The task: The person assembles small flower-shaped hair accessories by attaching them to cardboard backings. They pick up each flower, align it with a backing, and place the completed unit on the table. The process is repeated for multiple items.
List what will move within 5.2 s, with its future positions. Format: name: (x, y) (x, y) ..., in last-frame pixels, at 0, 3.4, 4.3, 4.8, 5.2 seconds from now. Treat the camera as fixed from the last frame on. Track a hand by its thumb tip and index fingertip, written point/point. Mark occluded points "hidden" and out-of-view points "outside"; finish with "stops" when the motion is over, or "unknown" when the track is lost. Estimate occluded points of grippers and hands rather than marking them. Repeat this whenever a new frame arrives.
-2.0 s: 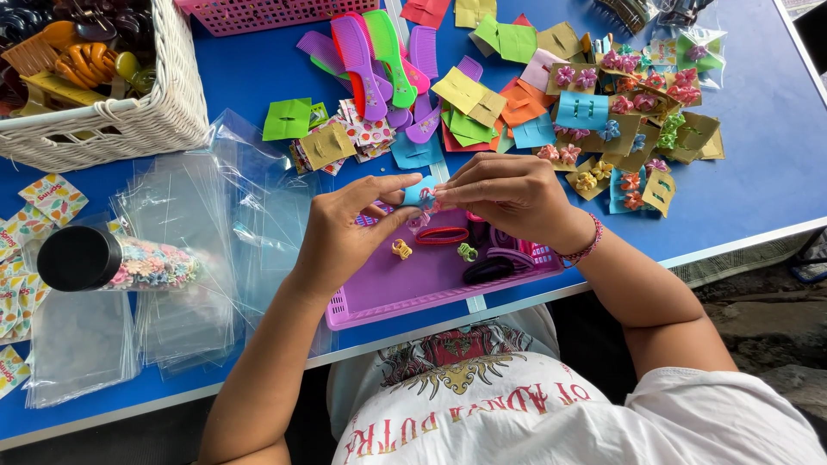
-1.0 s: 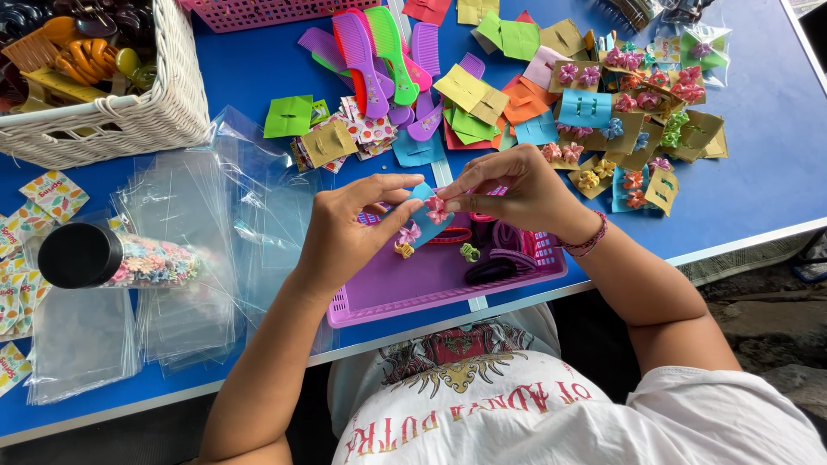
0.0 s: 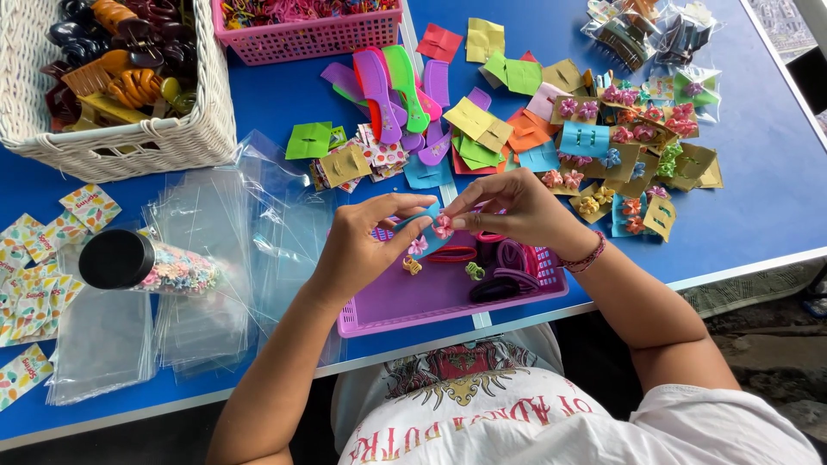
blue backing card: (426, 230) hidden (613, 124) stops
pink flower clip: (443, 226) hidden (626, 120) stops
green backing card: (479, 150) (479, 150) (478, 155) (407, 217) (376, 205)
tan backing card: (494, 133) (523, 101) (507, 121) (498, 134) (498, 134)
right hand: (449, 227)/(445, 216) (543, 92)/(534, 86) (480, 159)/(478, 158) (424, 227)/(420, 225) (420, 281)/(402, 274)

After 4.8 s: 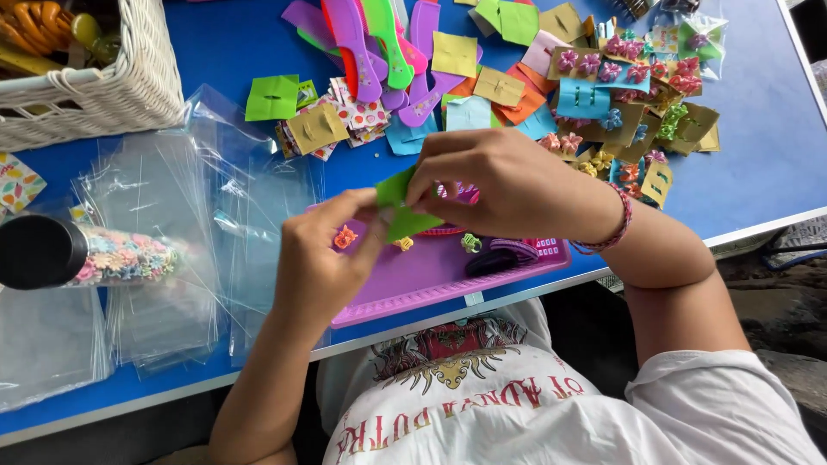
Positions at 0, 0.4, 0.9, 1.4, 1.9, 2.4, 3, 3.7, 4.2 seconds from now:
green backing card: (406, 204) (372, 182) (374, 178) (403, 201) (403, 207) (397, 201) (403, 203) stops
yellow flower clip: (404, 242) (417, 243) (431, 244) (432, 224) (429, 219) (419, 206) (418, 207) (418, 224) (418, 222)
left hand: (397, 219)/(393, 195) (350, 191)/(344, 153) (356, 190)/(367, 168) (388, 211)/(406, 205) (401, 228)/(412, 208) (397, 222)/(404, 201) (401, 230)/(404, 191) stops
right hand: (418, 205)/(413, 203) (410, 261)/(390, 253) (435, 253)/(412, 254) (441, 233)/(434, 222) (442, 227)/(425, 222) (431, 213)/(424, 202) (437, 209)/(434, 200) (435, 226)/(428, 220) (430, 225)/(428, 215)

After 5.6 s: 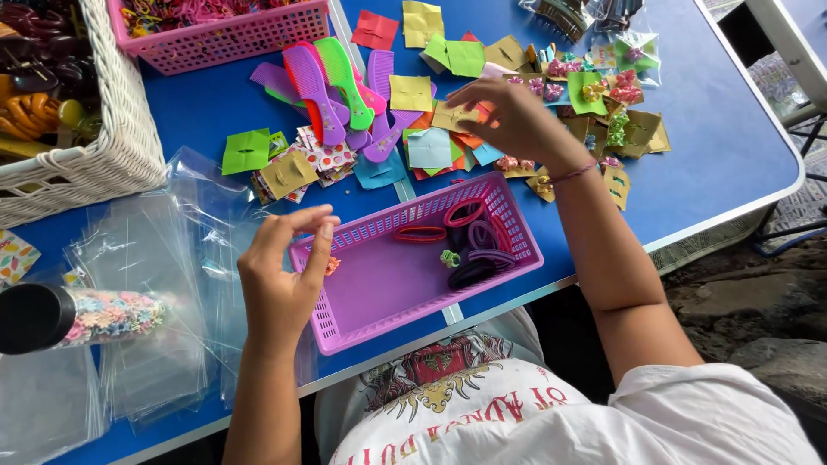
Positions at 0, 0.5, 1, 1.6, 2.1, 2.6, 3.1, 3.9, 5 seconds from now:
tan backing card: (455, 118) (454, 116) (452, 88) (374, 235) (367, 223) (374, 230) (361, 229) (373, 211) (381, 212)
green flower clip: (450, 258) (450, 258) (450, 258) (450, 258) (443, 259) (435, 260) (402, 240) (401, 201) (402, 210)
left hand: (328, 228)/(328, 211) (349, 240)/(344, 210) (346, 235)/(340, 209) (378, 268)/(360, 215) (359, 251)/(347, 211) (357, 250)/(375, 239) (358, 248)/(333, 214) (384, 230)/(377, 216) (381, 230)/(376, 223)
right hand: (459, 126)/(448, 109) (455, 138)/(454, 107) (457, 114)/(455, 83) (391, 251)/(370, 233) (441, 263)/(439, 250) (430, 271)/(407, 269) (411, 250)/(391, 258) (408, 217)/(407, 206) (414, 215)/(405, 201)

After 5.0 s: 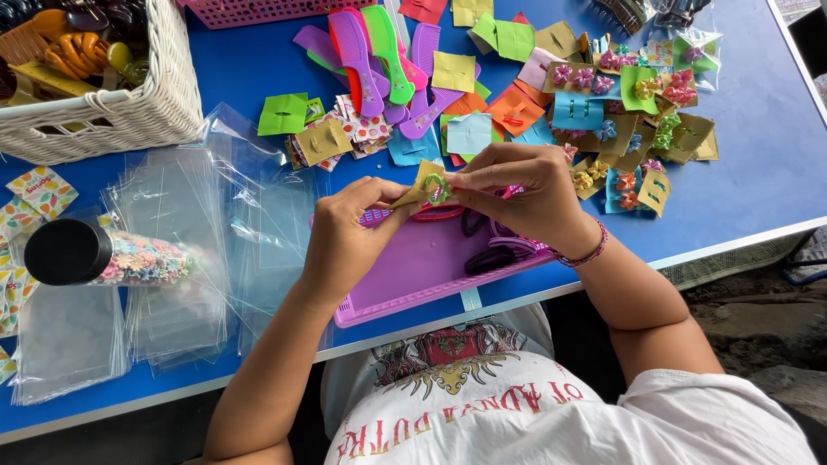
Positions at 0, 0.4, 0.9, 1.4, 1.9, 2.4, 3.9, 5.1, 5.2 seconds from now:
tan backing card: (421, 187) (422, 190) (427, 190) (424, 192) (430, 196) (424, 194) (413, 217) (424, 195) (424, 195)
green flower clip: (437, 190) (433, 197) (434, 204) (436, 205) (440, 203) (436, 198) (429, 213) (440, 200) (440, 199)
left hand: (419, 206)/(415, 198) (418, 209)/(414, 199) (415, 201)/(418, 195) (414, 203)/(422, 191) (415, 200)/(431, 189) (419, 198)/(432, 191) (436, 223)/(433, 201) (417, 202)/(430, 194) (418, 199)/(429, 193)
right hand: (454, 194)/(448, 178) (451, 199)/(443, 187) (446, 210)/(441, 192) (448, 209)/(437, 189) (451, 206)/(440, 185) (445, 209)/(433, 180) (446, 232)/(434, 208) (450, 204)/(444, 186) (448, 207)/(442, 186)

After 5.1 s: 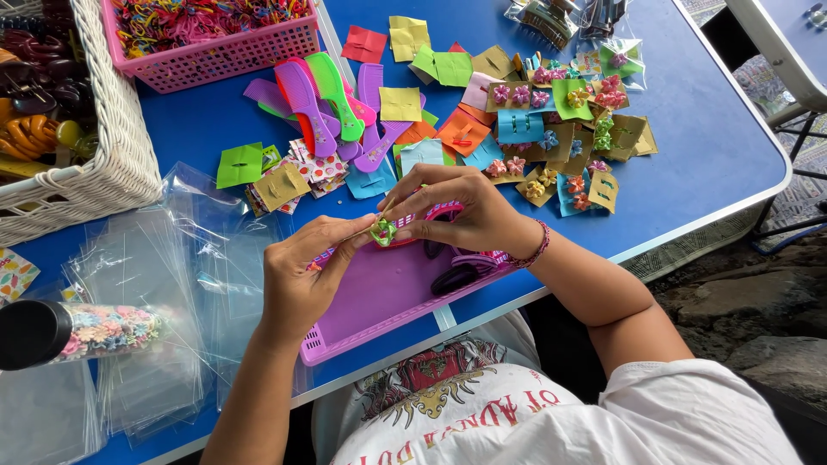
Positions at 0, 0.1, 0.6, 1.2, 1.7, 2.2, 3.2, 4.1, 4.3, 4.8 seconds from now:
tan backing card: (368, 229) (369, 228) (358, 231) (363, 236) (363, 239) (525, 68) (533, 99) stops
green flower clip: (382, 231) (383, 231) (378, 233) (380, 237) (376, 240) (528, 71) (534, 93) stops
left hand: (364, 235)/(376, 226) (365, 232)/(375, 225) (362, 236)/(365, 225) (364, 237)/(363, 229) (358, 237)/(355, 226) (343, 237)/(344, 226) (275, 207)/(256, 174) (250, 199)/(241, 177) (245, 191)/(251, 173) (259, 175)/(260, 169)
right hand: (396, 233)/(387, 217) (395, 236)/(385, 217) (394, 224)/(383, 214) (393, 223)/(382, 218) (396, 238)/(386, 230) (551, 69)/(551, 56) (436, 148)/(423, 137) (445, 129)/(437, 117) (454, 127)/(444, 120) (422, 157)/(416, 130)

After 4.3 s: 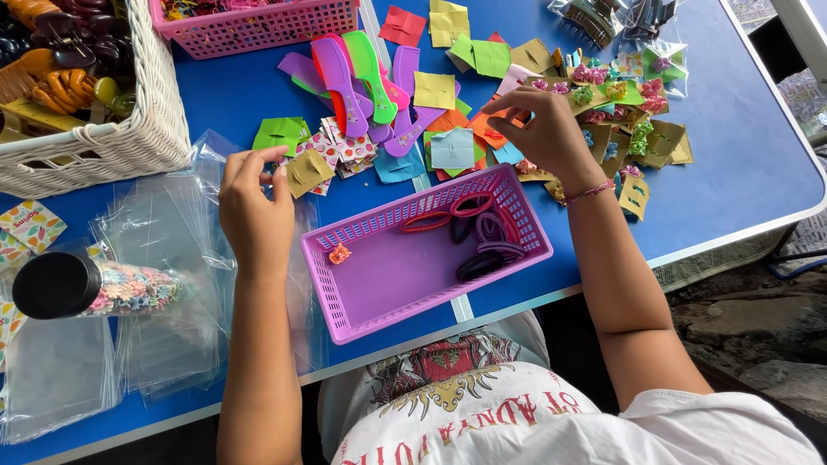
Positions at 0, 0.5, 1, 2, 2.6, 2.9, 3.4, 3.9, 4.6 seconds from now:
pale blue backing card: (452, 150) (453, 150) (457, 135) (352, 204) (344, 188) (360, 179) (371, 186) (365, 185) (391, 219)
orange flower clip: (339, 253) (339, 253) (339, 253) (339, 253) (339, 253) (339, 253) hidden hidden (405, 214)
left hand: (278, 170)/(286, 152) (298, 154)/(300, 149) (301, 167)/(305, 164) (353, 201)/(341, 179) (335, 181)/(341, 172) (364, 192)/(357, 165) (372, 197)/(367, 165) (372, 195)/(366, 169) (401, 217)/(408, 196)
right hand: (494, 123)/(484, 115) (456, 151)/(452, 123) (473, 121)/(473, 115) (386, 209)/(389, 193) (400, 257)/(365, 274) (392, 275)/(342, 289) (361, 280)/(331, 283) (378, 266)/(359, 274) (414, 227)/(407, 223)

